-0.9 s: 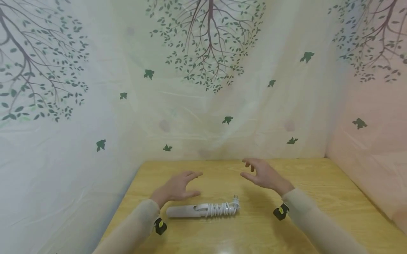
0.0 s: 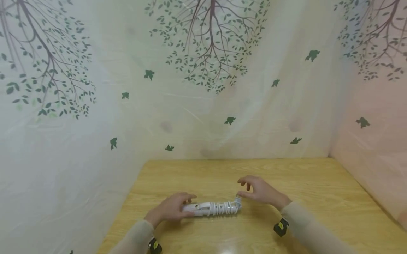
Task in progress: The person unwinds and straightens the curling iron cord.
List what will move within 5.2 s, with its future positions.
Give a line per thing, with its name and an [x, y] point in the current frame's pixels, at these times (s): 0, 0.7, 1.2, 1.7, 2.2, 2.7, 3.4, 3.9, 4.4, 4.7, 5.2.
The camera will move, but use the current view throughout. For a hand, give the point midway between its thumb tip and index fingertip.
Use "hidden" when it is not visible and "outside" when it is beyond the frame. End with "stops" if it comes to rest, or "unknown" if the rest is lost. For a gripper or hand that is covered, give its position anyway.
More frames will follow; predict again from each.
white curling iron with cord: [205, 210] [206, 212] [209, 222] [210, 220] [214, 209] [217, 199] [224, 194] [223, 189] [221, 184] stops
left hand: [197, 205] [194, 211] [194, 220] [195, 218] [198, 207] [200, 199] [204, 192] [203, 189] [201, 184] stops
right hand: [238, 188] [236, 201] [238, 206] [239, 205] [241, 194] [245, 185] [251, 178] [251, 174] [250, 172] [251, 171] [252, 169]

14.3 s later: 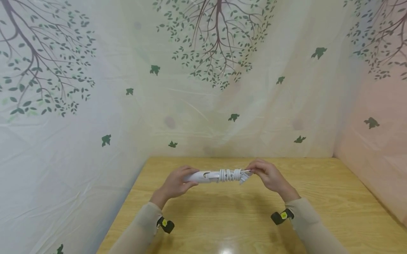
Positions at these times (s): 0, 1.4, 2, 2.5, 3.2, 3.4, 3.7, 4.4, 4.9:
right hand: [250, 170] [249, 170] [252, 167] [254, 169] [251, 171] [248, 173] [245, 177] [247, 176] [258, 168]

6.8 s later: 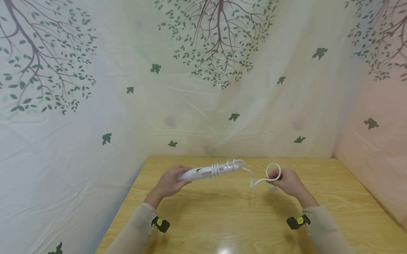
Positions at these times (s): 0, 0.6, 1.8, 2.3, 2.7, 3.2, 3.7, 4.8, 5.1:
white curling iron with cord: [209, 171] [210, 172] [211, 175] [212, 175] [213, 177] [213, 178] [214, 180] [211, 175] [210, 175]
left hand: [193, 175] [194, 176] [195, 178] [196, 179] [197, 180] [197, 181] [198, 182] [196, 179] [195, 179]
right hand: [268, 180] [272, 188] [248, 164] [243, 173] [242, 174] [243, 177] [245, 173] [250, 175] [250, 181]

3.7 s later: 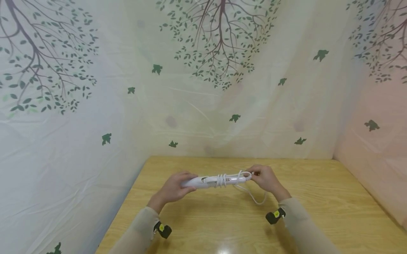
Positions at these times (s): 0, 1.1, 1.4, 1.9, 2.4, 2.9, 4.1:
right hand: [246, 175] [251, 177] [251, 182] [250, 190] [252, 191] [255, 185] [264, 166]

